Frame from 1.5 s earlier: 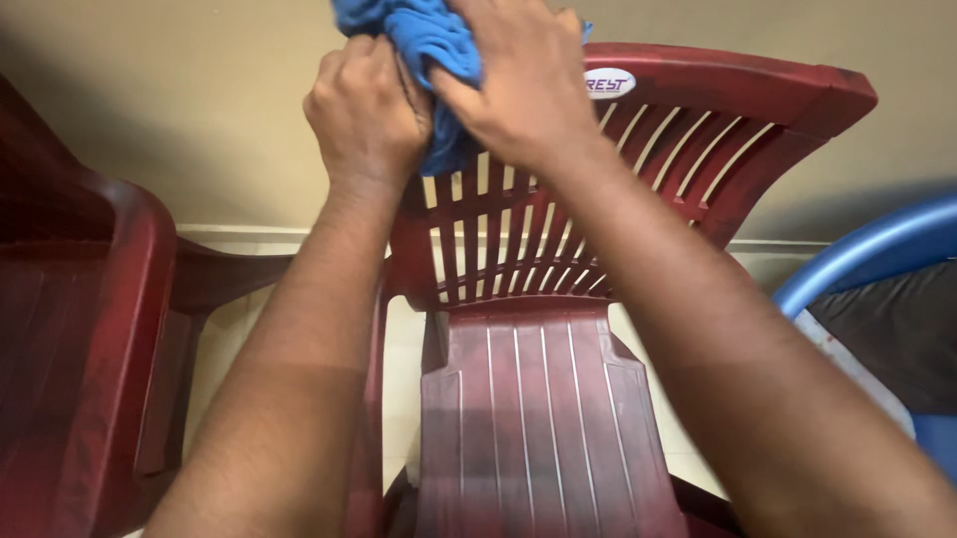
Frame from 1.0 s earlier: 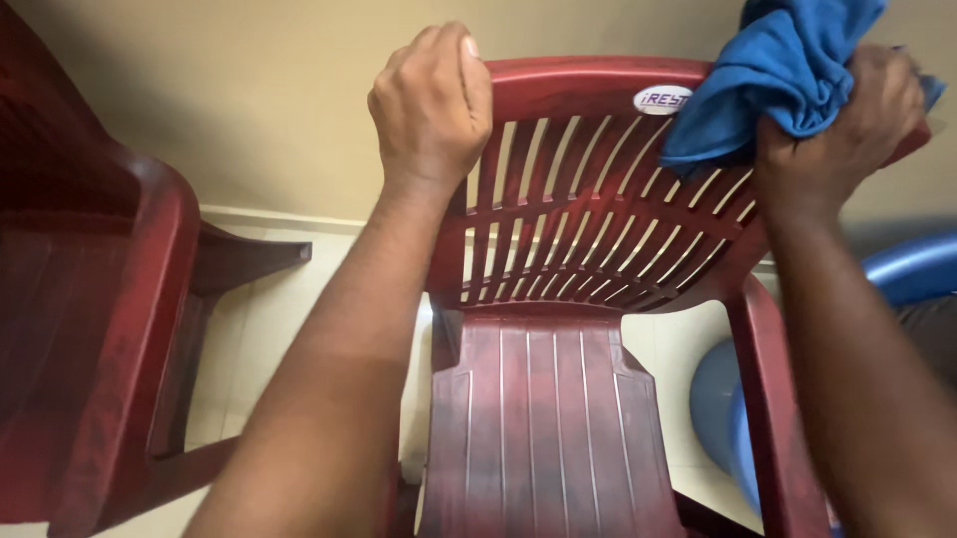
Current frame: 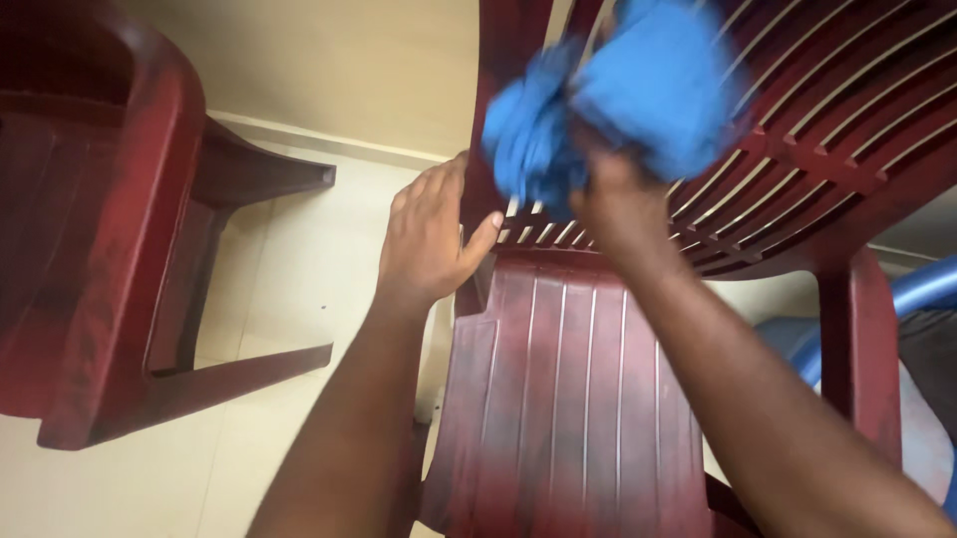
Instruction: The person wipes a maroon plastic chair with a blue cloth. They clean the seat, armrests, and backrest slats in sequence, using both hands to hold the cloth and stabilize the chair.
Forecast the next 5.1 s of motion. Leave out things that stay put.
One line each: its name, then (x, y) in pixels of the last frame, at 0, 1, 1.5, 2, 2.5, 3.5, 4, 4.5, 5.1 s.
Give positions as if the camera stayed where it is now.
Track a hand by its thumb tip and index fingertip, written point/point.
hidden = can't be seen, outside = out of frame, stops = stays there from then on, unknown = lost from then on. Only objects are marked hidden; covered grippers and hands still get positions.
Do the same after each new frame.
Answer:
blue cloth: (628, 105) (647, 351) (602, 402) (609, 394) (603, 392) (606, 406) (605, 405) (571, 316) (522, 325)
maroon plastic armchair: (583, 284) (579, 349) stops
left hand: (493, 221)/(459, 153) (518, 381)/(491, 326) (490, 425)/(470, 375) (488, 424)/(471, 375) (484, 418)/(471, 371) (487, 437)/(490, 390) (486, 429)/(490, 382) (502, 353)/(492, 314) (498, 343)/(486, 299)
right hand: (557, 166)/(574, 75) (599, 397)/(625, 348) (586, 463)/(605, 402) (582, 447)/(607, 396) (579, 446)/(604, 398) (579, 436)/(608, 395) (579, 430)/(632, 390) (547, 367)/(562, 322) (528, 381)/(532, 337)

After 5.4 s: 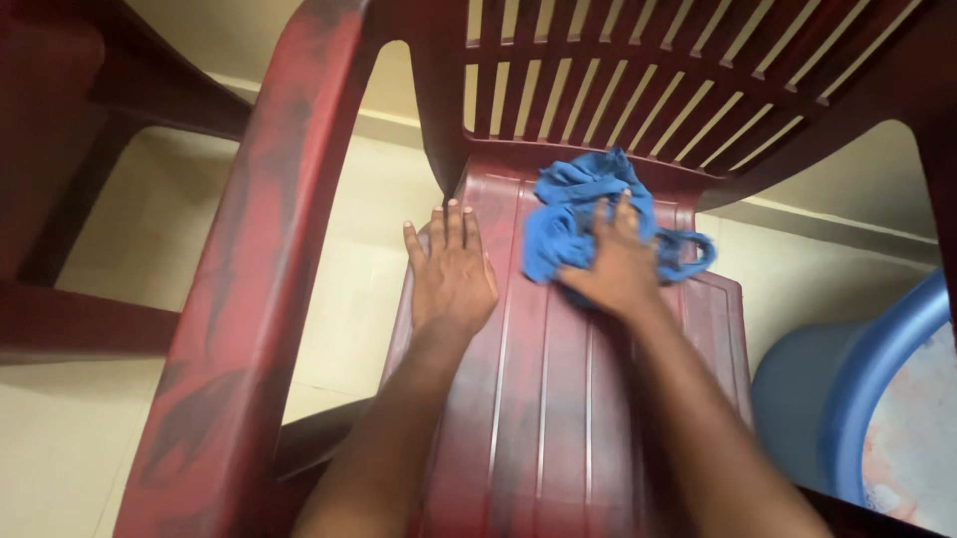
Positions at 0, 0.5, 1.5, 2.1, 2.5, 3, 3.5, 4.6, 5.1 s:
blue cloth: (591, 217) (640, 222) (675, 213) (491, 212) (530, 259) (530, 288) outside outside outside
left hand: (484, 260)/(464, 212) (483, 258)/(462, 212) (488, 259)/(468, 213) (465, 244)/(435, 206) (463, 244)/(445, 235) (477, 230)/(454, 207) (315, 162)/(273, 164) (361, 230)/(283, 203) (361, 215)/(287, 203)
right hand: (555, 273)/(597, 201) (617, 265)/(641, 216) (670, 221)/(674, 234) (481, 261)/(467, 213) (526, 302)/(529, 262) (518, 325)/(525, 283) (370, 33)/outside (328, 30)/outside (344, 29)/outside

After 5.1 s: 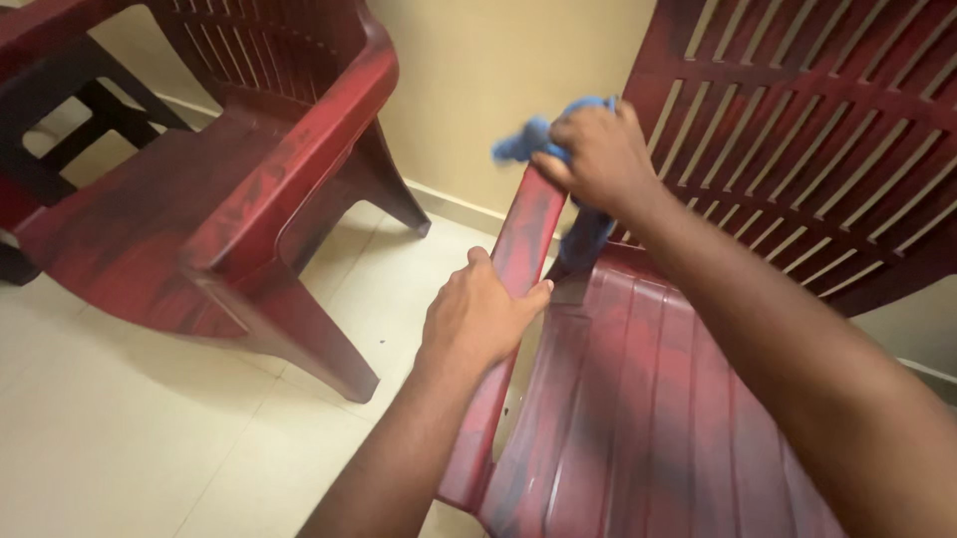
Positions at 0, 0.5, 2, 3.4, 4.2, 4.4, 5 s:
blue cloth: (556, 146) (540, 201) (465, 362) (425, 376) (698, 357) (607, 388) (605, 318)
left hand: (547, 291)/(480, 279) (550, 286)/(482, 273) (398, 376)/(412, 332) (374, 386)/(402, 371) (598, 460)/(596, 424) (554, 364)/(525, 325) (573, 367)/(558, 318)
right hand: (535, 173)/(537, 155) (539, 208)/(534, 178) (434, 453)/(432, 409) (428, 432)/(414, 384) (677, 382)/(694, 350) (599, 436)/(596, 400) (583, 361)/(578, 333)

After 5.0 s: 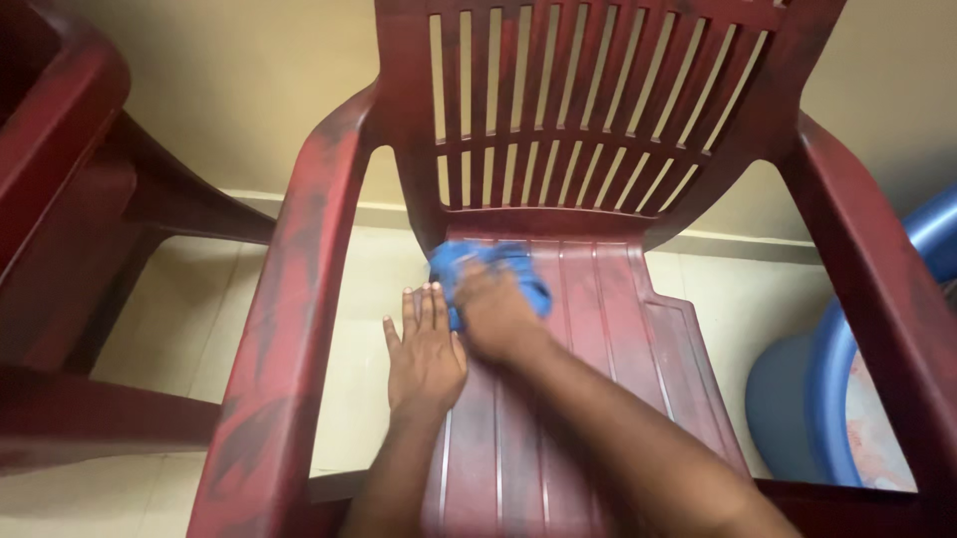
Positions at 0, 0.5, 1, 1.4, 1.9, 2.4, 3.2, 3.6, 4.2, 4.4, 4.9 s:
blue cloth: (486, 273) (622, 265) (514, 373) (607, 343) (601, 401) (652, 321) (539, 286) (604, 313) (572, 281) (491, 361) (575, 425)
right hand: (471, 323)/(464, 295) (643, 223)/(622, 210) (484, 366)/(509, 296) (582, 320)/(634, 273) (610, 394)/(615, 366) (695, 271)/(704, 290) (518, 311)/(537, 261) (601, 316)/(634, 251) (564, 289)/(582, 233) (496, 402)/(486, 346) (602, 467)/(585, 391)

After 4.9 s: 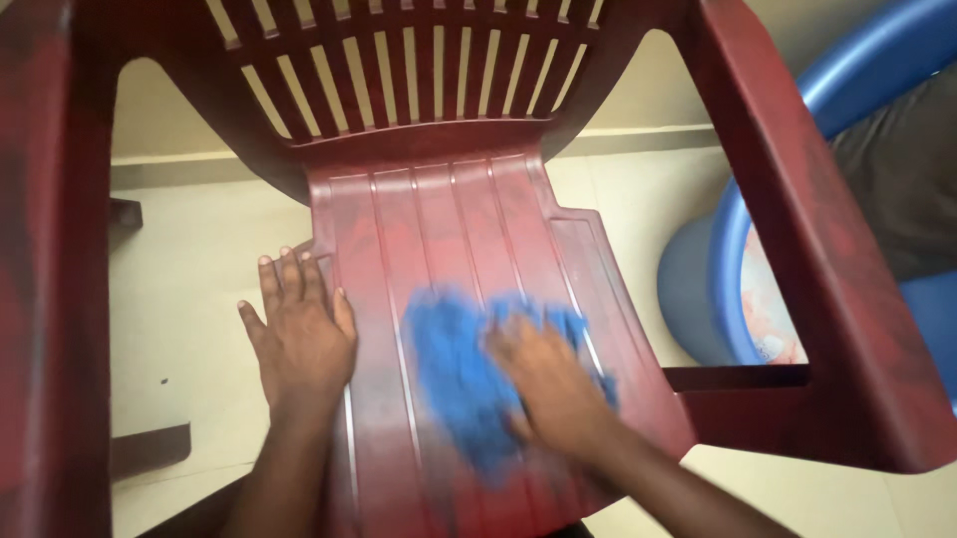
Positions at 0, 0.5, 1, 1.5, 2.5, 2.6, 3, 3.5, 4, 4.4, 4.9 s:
blue cloth: (478, 371) (502, 444) (402, 503) (406, 491) (325, 281) (393, 191) (478, 288) (446, 393) (436, 460) (483, 402) (403, 467)
left hand: (340, 290)/(305, 251) (340, 294)/(311, 254) (328, 298)/(311, 260) (335, 497)/(283, 434) (354, 476)/(303, 409) (357, 462)/(319, 390) (359, 301)/(293, 254) (355, 305)/(296, 263) (361, 312)/(304, 274) (363, 310)/(311, 270) (355, 311)/(313, 269)
right hand: (509, 409)/(488, 332) (556, 471)/(510, 405) outside/(380, 460) (467, 487)/(395, 459) (368, 294)/(334, 243) (417, 214)/(416, 164) (511, 331)/(508, 285) (464, 446)/(466, 381) (468, 472)/(436, 428) (490, 387)/(466, 333) (405, 461)/(376, 400)

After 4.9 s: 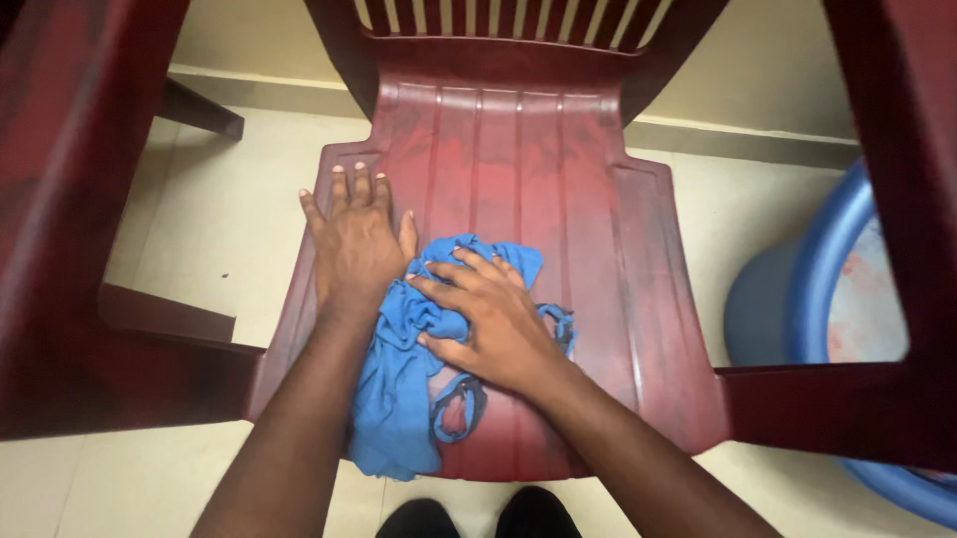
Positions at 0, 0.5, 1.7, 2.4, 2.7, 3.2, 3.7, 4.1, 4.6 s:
blue cloth: (426, 351) (521, 416) (603, 269) (590, 324) (572, 296) (440, 207) (435, 179) (462, 188) (446, 229)
left hand: (408, 218)/(378, 174) (424, 286)/(399, 232) (355, 216)/(315, 230) (332, 248)/(293, 272) (369, 207)/(315, 170) (406, 108)/(381, 122) (420, 112)/(397, 131) (411, 108)/(392, 131) (411, 107)/(391, 131)
right hand: (429, 347)/(412, 282) (552, 424)/(522, 383) (642, 274)/(665, 245) (637, 313)/(684, 281) (610, 274)/(657, 216) (455, 191)/(445, 142) (440, 180)/(444, 141) (458, 180)/(456, 127) (471, 219)/(458, 177)

